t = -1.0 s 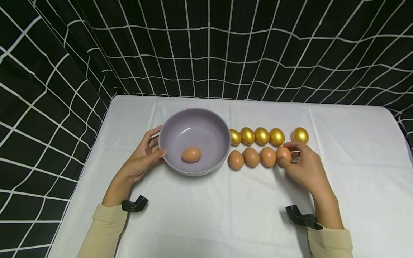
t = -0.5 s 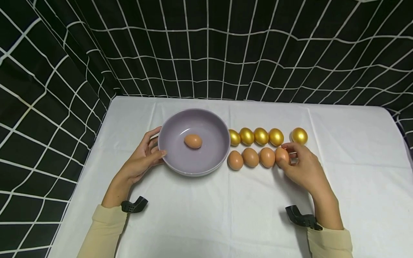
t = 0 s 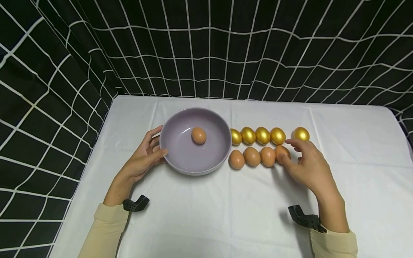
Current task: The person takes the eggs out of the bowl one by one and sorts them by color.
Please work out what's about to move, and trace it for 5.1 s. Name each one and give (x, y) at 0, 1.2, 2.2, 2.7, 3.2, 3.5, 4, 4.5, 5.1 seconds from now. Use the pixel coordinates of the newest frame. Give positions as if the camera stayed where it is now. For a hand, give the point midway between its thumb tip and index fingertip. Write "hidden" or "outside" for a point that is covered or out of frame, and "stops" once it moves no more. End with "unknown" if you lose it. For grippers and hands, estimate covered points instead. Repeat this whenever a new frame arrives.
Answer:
brown egg: (199, 135) (199, 135) (202, 144) (199, 144) (198, 138) (209, 133) (238, 131) (276, 139) (297, 146)
right hand: (285, 146) (220, 131) (210, 144) (206, 143) (206, 139) (217, 133) (245, 132) (278, 139) (297, 143)

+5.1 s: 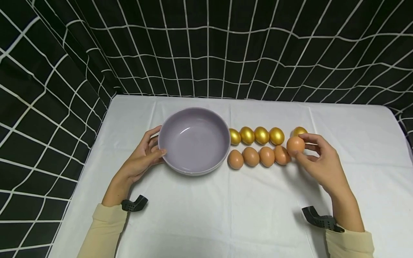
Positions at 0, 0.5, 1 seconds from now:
brown egg: (296, 146) (300, 153) (298, 156)

